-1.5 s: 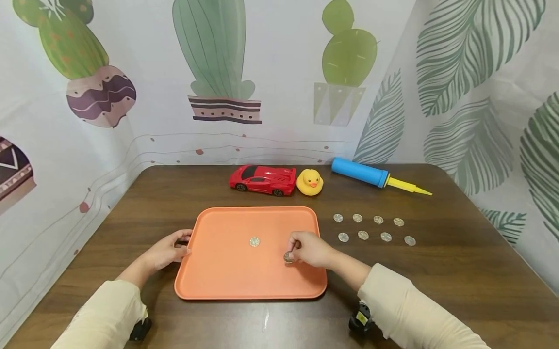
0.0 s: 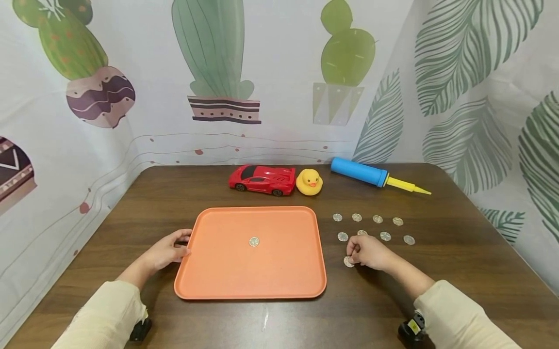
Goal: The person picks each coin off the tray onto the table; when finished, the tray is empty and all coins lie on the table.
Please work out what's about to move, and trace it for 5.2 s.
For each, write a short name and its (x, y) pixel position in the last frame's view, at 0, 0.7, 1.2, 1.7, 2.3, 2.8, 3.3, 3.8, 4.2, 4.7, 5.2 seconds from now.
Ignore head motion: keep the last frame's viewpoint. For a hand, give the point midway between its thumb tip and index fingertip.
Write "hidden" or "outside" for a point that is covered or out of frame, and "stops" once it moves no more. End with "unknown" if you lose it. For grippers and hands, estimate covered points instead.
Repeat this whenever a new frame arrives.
silver coin: (254, 241) (254, 241) (254, 241) (254, 241) (254, 241) (253, 242) (254, 242) (255, 243) (271, 243) (309, 240) (354, 241)
right hand: (351, 259) (344, 253) (313, 242) (280, 238) (255, 238) (254, 241) (256, 242) (257, 241) (274, 242) (311, 238) (357, 239)

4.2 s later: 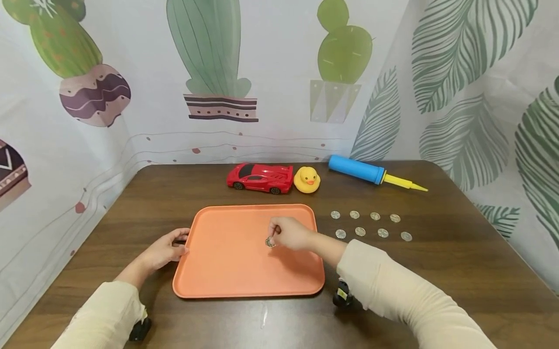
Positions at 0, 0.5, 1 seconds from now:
silver coin: (270, 241) (307, 238) (352, 238)
right hand: (273, 240) (310, 236) (355, 236)

